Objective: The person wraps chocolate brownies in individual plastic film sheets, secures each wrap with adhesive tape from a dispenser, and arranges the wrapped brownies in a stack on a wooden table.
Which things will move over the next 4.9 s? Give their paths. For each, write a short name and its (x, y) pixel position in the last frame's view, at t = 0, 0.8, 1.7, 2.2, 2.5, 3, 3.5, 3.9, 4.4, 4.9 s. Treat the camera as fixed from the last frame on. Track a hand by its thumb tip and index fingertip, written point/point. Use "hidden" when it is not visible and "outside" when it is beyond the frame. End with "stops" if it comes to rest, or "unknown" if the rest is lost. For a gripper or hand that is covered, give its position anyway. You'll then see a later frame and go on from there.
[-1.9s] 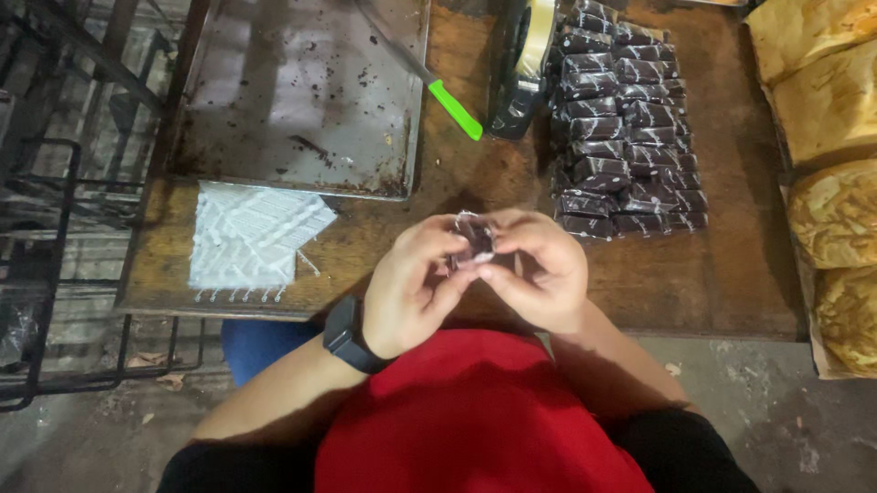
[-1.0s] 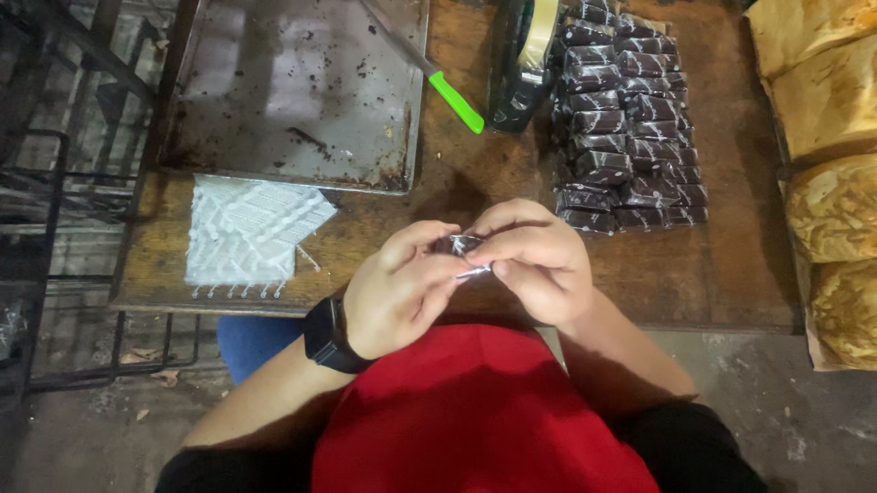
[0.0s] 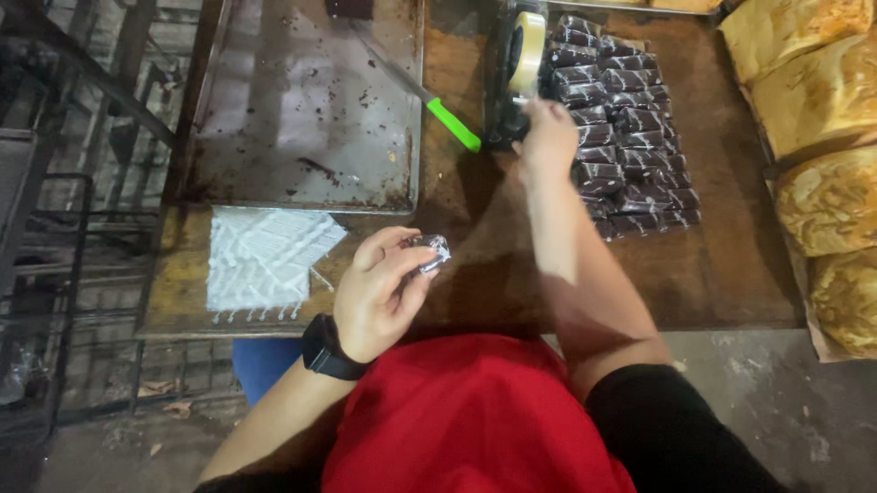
film-wrapped chocolate brownie: (426, 253) (430, 255) (444, 267) (417, 237) (446, 250) (438, 256) (442, 263) stops
left hand: (428, 272)/(428, 251) (435, 269)/(427, 233) (443, 288)/(429, 251) (415, 256)/(383, 202) (428, 274)/(399, 221) (440, 287)/(420, 254) (450, 299)/(424, 244) (447, 302)/(453, 277) (450, 300)/(447, 289) (441, 297)/(441, 277)
right hand: (529, 107)/(529, 104) (443, 235)/(438, 225) (451, 235)/(446, 214) (418, 270)/(426, 218) (443, 273)/(452, 199) (448, 279)/(462, 243) (478, 262)/(486, 242) (455, 294)/(459, 265) (457, 277)/(462, 270) (454, 302)/(460, 263)

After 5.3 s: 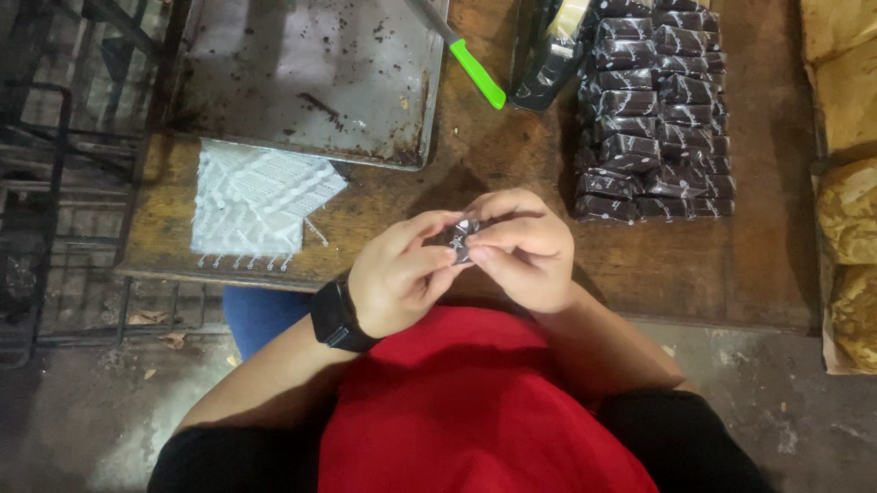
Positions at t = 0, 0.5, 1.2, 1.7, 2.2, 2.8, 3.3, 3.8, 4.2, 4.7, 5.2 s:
film-wrapped chocolate brownie: (463, 240) (458, 237) (432, 225) (412, 200) (434, 222) (446, 223) (450, 233) (446, 224) (730, 177) (680, 207) (674, 194)
left hand: (461, 267)/(461, 255) (457, 264)/(454, 243) (444, 246)/(434, 226) (431, 220)/(413, 181) (446, 243)/(436, 202) (451, 247)/(449, 208) (451, 253)/(436, 221) (455, 252)/(454, 186) (312, 241)/(301, 223) (295, 239)/(290, 232) (286, 224)/(280, 224)
right hand: (465, 252)/(470, 241) (473, 242)/(462, 238) (579, 29)/(571, 32) (511, 106)/(506, 112) (449, 208)/(447, 197) (458, 225)/(475, 197) (477, 210)/(478, 194) (459, 220)/(462, 179) (762, 171)/(784, 154) (671, 195)/(688, 187) (712, 209)/(727, 203)

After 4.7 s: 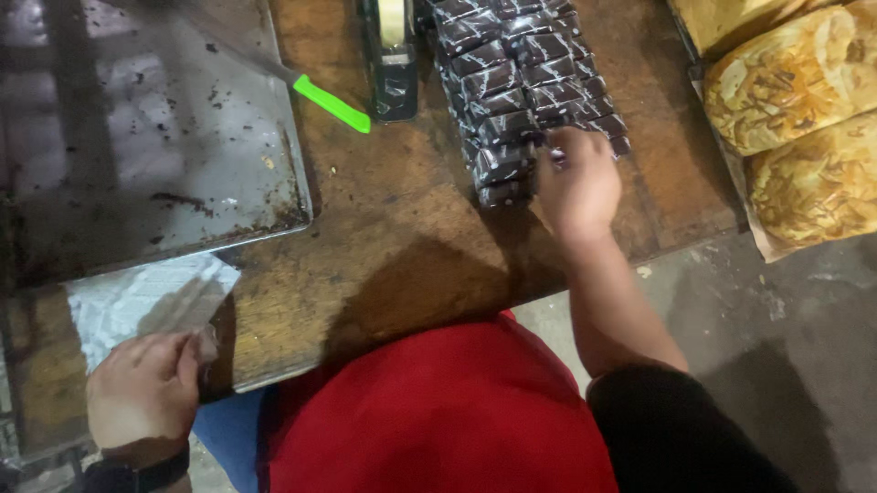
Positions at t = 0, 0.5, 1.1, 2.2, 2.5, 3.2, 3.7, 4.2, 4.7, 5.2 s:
dark chocolate brownie bar: hidden hidden hidden hidden hidden outside (122, 64) (123, 146) (305, 233) (379, 259)
dark chocolate brownie bar: hidden hidden hidden hidden hidden outside (141, 57) (143, 167) (135, 219) (135, 219)
clear printed plastic film sheet: (178, 312) (178, 287) (108, 313) (372, 241) (370, 242) (366, 247) (364, 237) (366, 260) (379, 273) (389, 281)
left hand: (190, 339)/(184, 333) (175, 327)/(171, 327) (86, 314)/(69, 307) (154, 56)/(95, 5) (126, 9)/outside outside (146, 100)/(65, 49) (128, 154)/(107, 155) (278, 248)/(277, 227) (381, 288)/(363, 246)
right hand: (545, 150)/(555, 139) (586, 150)/(595, 141) (553, 155)/(556, 150) (413, 287)/(405, 258) (411, 288)/(404, 248) (410, 295)/(401, 262) (404, 283)/(399, 252) (404, 294)/(395, 268) (434, 340)/(417, 312) (439, 341)/(424, 317)

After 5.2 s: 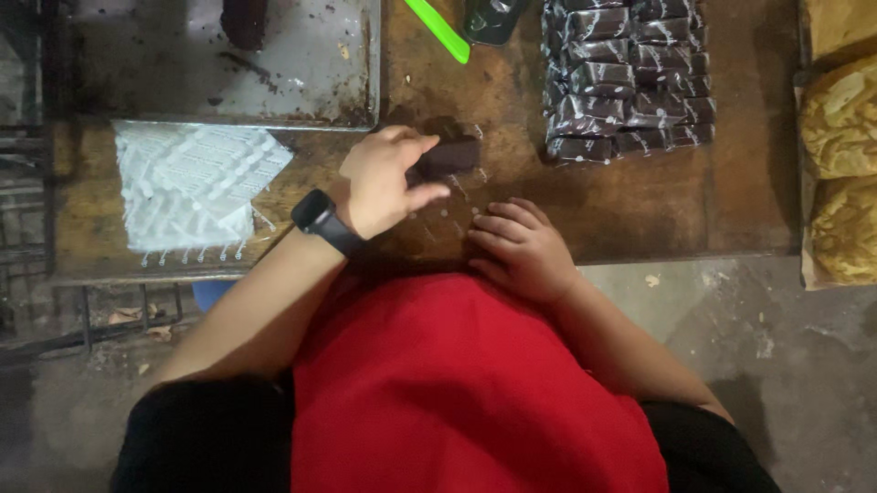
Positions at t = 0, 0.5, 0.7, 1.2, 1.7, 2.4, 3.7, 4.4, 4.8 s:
dark chocolate brownie bar: (445, 157) (445, 167) (440, 168) (435, 168) (444, 165) (456, 170) (457, 180) (455, 186) (453, 186)
clear printed plastic film sheet: (447, 185) (445, 185) (443, 180) (441, 165) (443, 160) (448, 156) (460, 174) stops
left hand: (439, 187)/(433, 140) (429, 181)/(434, 151) (421, 184)/(421, 152) (427, 198)/(419, 168) (431, 174)/(421, 171) (436, 203)/(448, 175) (431, 196)/(457, 178) (437, 206)/(449, 179) (445, 196)/(431, 175)
right hand: (476, 261)/(470, 232) (466, 238)/(459, 221) (466, 242)/(463, 218) (465, 189)/(476, 179) (457, 166)/(468, 154) (460, 160)/(465, 157) (477, 164)/(477, 154) (471, 187)/(470, 180) (476, 175)/(482, 144)

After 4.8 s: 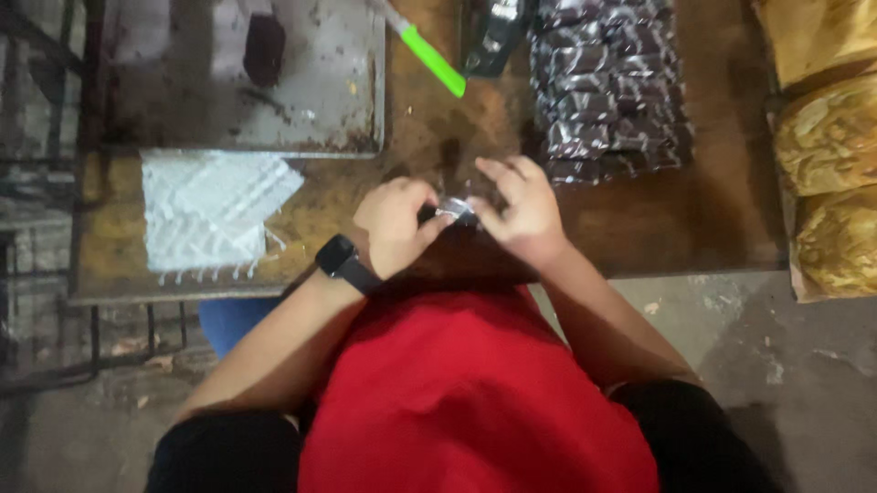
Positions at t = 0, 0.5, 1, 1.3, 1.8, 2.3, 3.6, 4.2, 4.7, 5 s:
dark chocolate brownie bar: (452, 212) (444, 215) (447, 224) (444, 225) (455, 228) (459, 225) (448, 155) (465, 192) (465, 207) (452, 206)
clear printed plastic film sheet: (456, 205) (448, 207) (449, 218) (454, 210) (456, 216) (459, 221) (443, 148) (466, 189) (467, 205) (452, 206)
left hand: (446, 222)/(432, 203) (442, 227)/(431, 209) (442, 223)/(432, 216) (439, 211)/(434, 190) (438, 237)/(444, 227) (440, 244)/(447, 224) (462, 173)/(440, 138) (460, 233)/(459, 198) (447, 250)/(473, 240) (449, 240)/(432, 206)
right hand: (473, 202)/(477, 174) (458, 219)/(460, 212) (459, 216)/(462, 218) (458, 216)/(462, 216) (465, 211)/(459, 194) (471, 210)/(472, 202) (459, 193)/(473, 189) (474, 226)/(488, 196) (480, 218)/(492, 184) (478, 240)/(487, 189)

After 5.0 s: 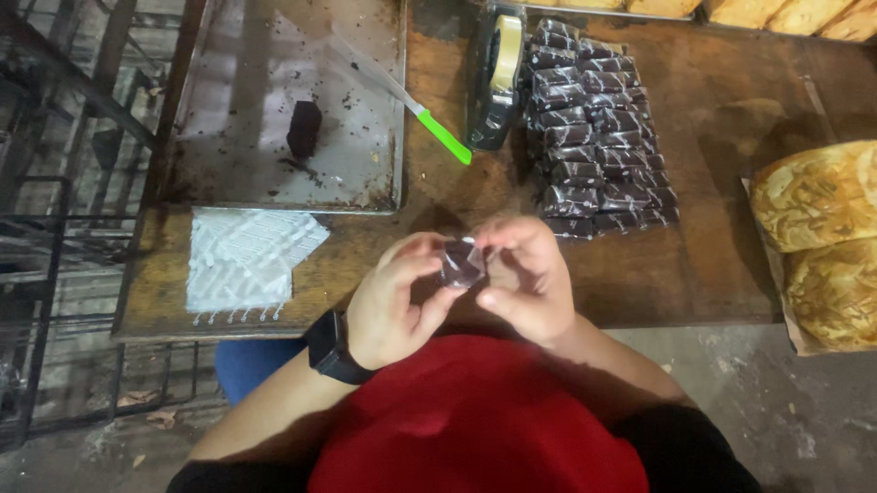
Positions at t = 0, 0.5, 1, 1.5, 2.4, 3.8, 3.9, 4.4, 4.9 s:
dark chocolate brownie bar: (462, 262) (462, 259) (459, 270) (447, 255) (408, 236) (440, 261) (437, 258) (408, 231) (429, 244)
clear printed plastic film sheet: (462, 262) (463, 258) (460, 270) (450, 255) (408, 236) (440, 261) (437, 258) (408, 231) (429, 244)
left hand: (459, 291)/(445, 260) (454, 296)/(473, 284) (449, 298)/(467, 286) (437, 275)/(449, 256) (411, 248)/(398, 212) (432, 285)/(423, 246) (434, 284)/(420, 244) (415, 258)/(386, 214) (421, 264)/(392, 207)
right hand: (483, 290)/(490, 247) (471, 294)/(476, 270) (479, 273)/(475, 268) (535, 119)/(541, 104) (465, 144)/(459, 146) (441, 235)/(443, 217) (444, 240)/(440, 220) (422, 264)/(429, 214) (440, 261)/(453, 225)

